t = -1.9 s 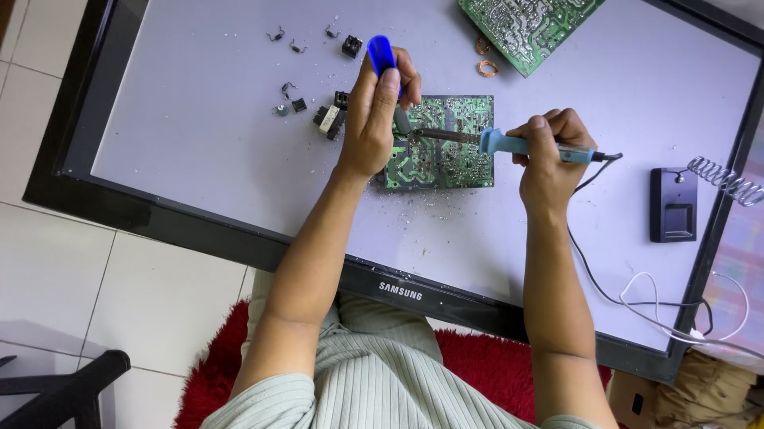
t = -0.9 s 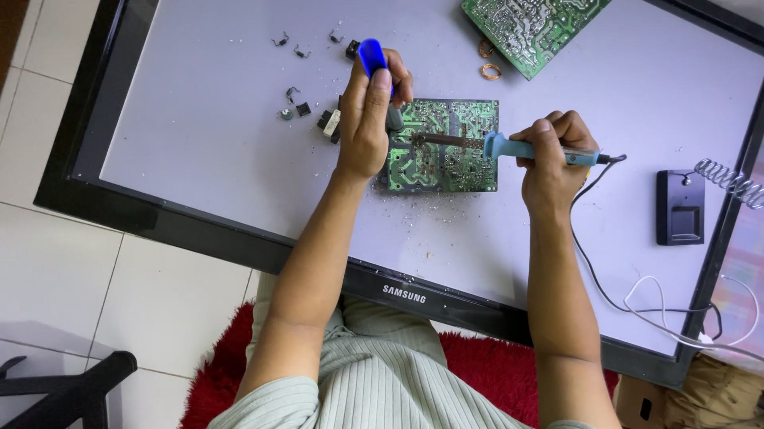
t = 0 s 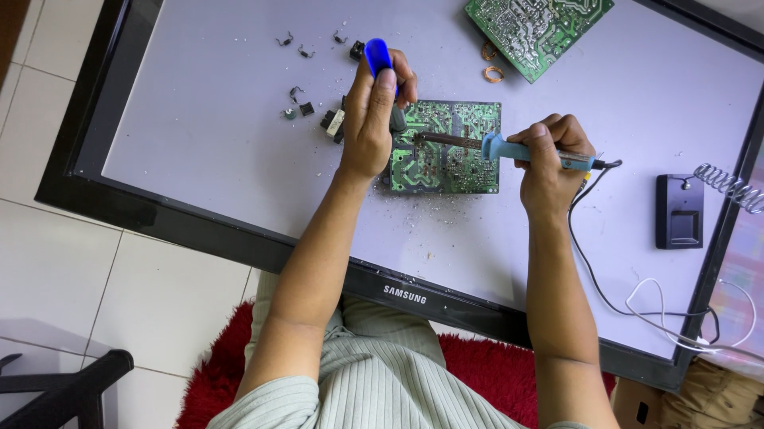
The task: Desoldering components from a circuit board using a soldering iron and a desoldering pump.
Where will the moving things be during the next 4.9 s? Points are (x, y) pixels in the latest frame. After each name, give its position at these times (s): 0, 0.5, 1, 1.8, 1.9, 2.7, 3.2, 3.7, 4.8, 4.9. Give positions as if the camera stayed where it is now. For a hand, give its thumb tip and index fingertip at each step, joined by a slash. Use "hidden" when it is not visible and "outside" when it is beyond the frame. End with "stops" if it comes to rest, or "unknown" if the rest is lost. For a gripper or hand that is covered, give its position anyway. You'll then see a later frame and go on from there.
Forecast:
light blue soldering iron: (510, 149) (511, 151) (506, 151) (503, 156) (502, 158) (507, 148) (491, 145) (494, 142) (494, 145) (488, 148)
blue and grey desoldering pump: (386, 82) (385, 82) (385, 81) (386, 81) (386, 82) (381, 83) (374, 79) (366, 75) stops
left hand: (391, 76)/(410, 82) (391, 75)/(409, 81) (388, 74)/(410, 79) (390, 75)/(410, 79) (391, 75)/(409, 81) (386, 76)/(402, 79) (385, 71)/(395, 69) (377, 66)/(387, 65) stops
right hand: (534, 126)/(537, 152) (538, 128)/(540, 156) (530, 128)/(533, 155) (521, 134)/(532, 162) (517, 138)/(528, 165) (513, 137)/(526, 148) (509, 127)/(517, 148) (517, 126)/(522, 148) (514, 130)/(521, 153) (506, 131)/(517, 156)

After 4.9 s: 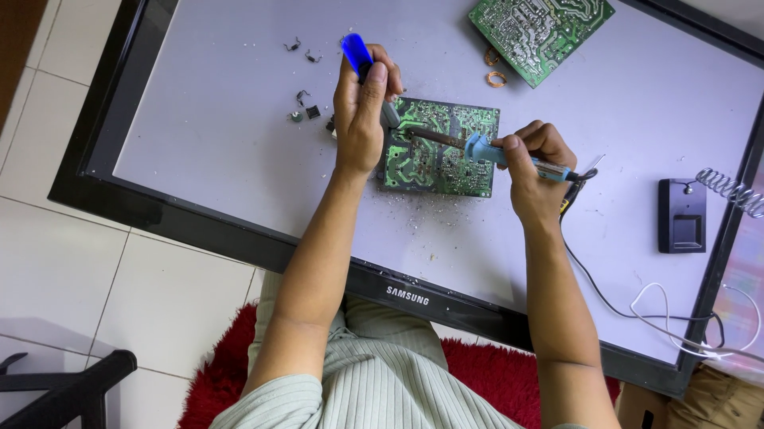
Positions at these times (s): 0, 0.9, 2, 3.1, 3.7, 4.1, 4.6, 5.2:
light blue soldering iron: (491, 151) (508, 143) (505, 149) (504, 155) (514, 149) (510, 152) (504, 151) (502, 150)
blue and grey desoldering pump: (371, 79) (366, 76) (369, 78) (370, 80) (393, 84) (405, 88) (382, 94) (396, 99)
left hand: (380, 68)/(390, 71) (375, 67)/(385, 65) (376, 68)/(388, 69) (380, 71)/(391, 73) (420, 88)/(417, 72) (432, 96)/(430, 92) (365, 86)/(399, 105) (399, 89)/(414, 112)
right hand: (508, 135)/(519, 159) (539, 122)/(538, 145) (532, 129)/(534, 150) (526, 132)/(536, 156) (540, 126)/(548, 152) (536, 128)/(542, 153) (529, 127)/(536, 151) (521, 133)/(530, 150)

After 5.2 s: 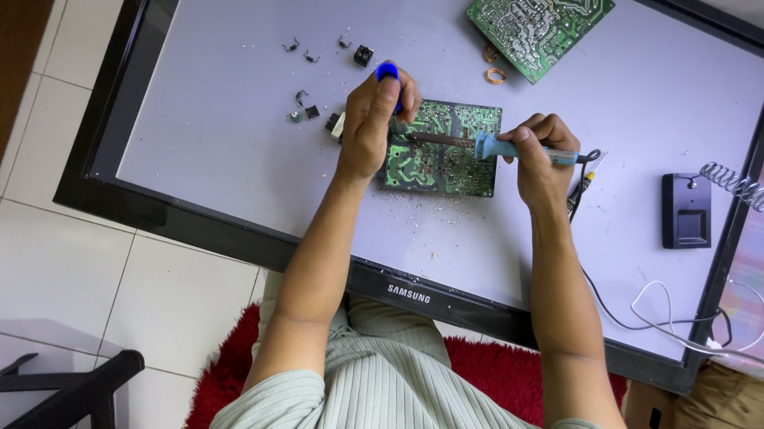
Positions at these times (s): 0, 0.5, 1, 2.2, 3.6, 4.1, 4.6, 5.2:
light blue soldering iron: (500, 147) (502, 147) (505, 147) (508, 151) (520, 150) (519, 154) (529, 147) (524, 149)
blue and grey desoldering pump: (392, 97) (388, 87) (376, 79) stops
left hand: (394, 86)/(410, 110) (394, 78)/(417, 76) (380, 71)/(398, 70) (376, 67)/(394, 68) stops
right hand: (519, 129)/(529, 147) (521, 128)/(531, 145) (524, 125)/(536, 143) (526, 125)/(536, 144) (540, 123)/(549, 144) (538, 126)/(550, 147) (553, 121)/(562, 144) (545, 124)/(553, 144)

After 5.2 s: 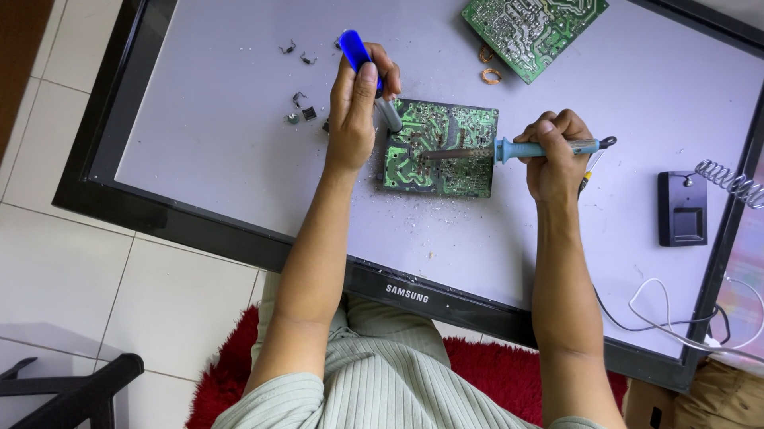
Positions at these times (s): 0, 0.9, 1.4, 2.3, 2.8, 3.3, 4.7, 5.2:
light blue soldering iron: (521, 149) (515, 153) (521, 153) (515, 154) (514, 154) (503, 155) (494, 149) (516, 145)
blue and grey desoldering pump: (369, 79) (368, 79) (369, 78) (367, 78) (366, 78) (368, 80) (377, 82) (393, 87)
left hand: (371, 67)/(391, 71) (371, 68)/(389, 70) (371, 67)/(391, 70) (369, 68)/(389, 70) (369, 67)/(389, 70) (371, 70)/(389, 72) (383, 74)/(402, 79) (419, 95)/(419, 85)
right hand: (541, 124)/(549, 144) (534, 126)/(545, 147) (542, 128)/(554, 147) (533, 129)/(544, 148) (533, 129)/(546, 148) (515, 129)/(536, 155) (516, 119)/(528, 149) (540, 121)/(550, 146)

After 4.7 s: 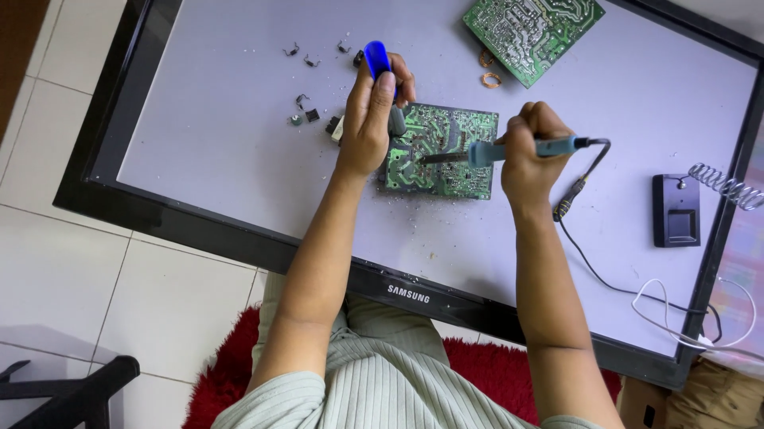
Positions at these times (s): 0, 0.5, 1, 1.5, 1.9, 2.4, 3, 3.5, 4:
light blue soldering iron: (497, 151) (518, 148) (526, 164) (531, 146) (527, 148) (531, 159) (517, 171) (518, 170) (516, 164)
blue and grey desoldering pump: (384, 85) (400, 89) (428, 104) (418, 98) (409, 117) (430, 113) (427, 110) (412, 100) (413, 100)
left hand: (391, 77)/(409, 82) (426, 97)/(426, 88) (451, 119)/(453, 101) (444, 109)/(446, 98) (386, 104)/(427, 135) (435, 106)/(457, 125) (438, 108)/(451, 113) (421, 95)/(438, 99) (421, 95)/(437, 98)
right hand: (519, 121)/(531, 152) (541, 124)/(551, 148) (555, 138)/(559, 168) (565, 116)/(564, 136) (558, 130)/(569, 131) (566, 150)/(578, 151) (549, 164)/(572, 166) stops

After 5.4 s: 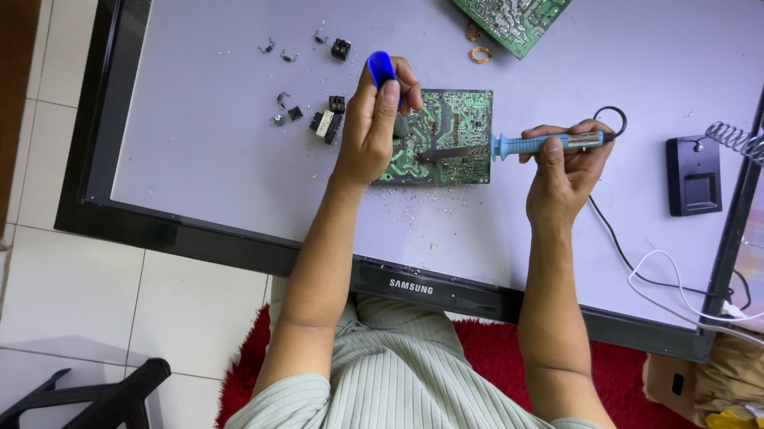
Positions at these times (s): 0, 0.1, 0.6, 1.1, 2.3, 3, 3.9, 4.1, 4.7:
light blue soldering iron: (518, 145) (518, 150) (520, 150) (522, 151) (525, 150) (521, 150) (549, 147) (549, 146) (528, 147)
blue and grey desoldering pump: (388, 92) (388, 92) (388, 90) (387, 90) (388, 91) (387, 91) (429, 112) (437, 115) (407, 106)
left hand: (395, 85)/(414, 86) (396, 86)/(415, 87) (394, 85)/(413, 86) (394, 86)/(413, 85) (395, 86)/(414, 85) (394, 85)/(414, 85) (451, 130)/(453, 111) (456, 133)/(459, 120) (411, 115)/(435, 118)
right hand: (555, 137)/(575, 136) (553, 139)/(572, 136) (557, 136)/(575, 133) (560, 141)/(581, 134) (563, 140)/(583, 136) (552, 139)/(577, 136) (589, 130)/(611, 132) (590, 131)/(613, 132) (568, 136)/(588, 130)

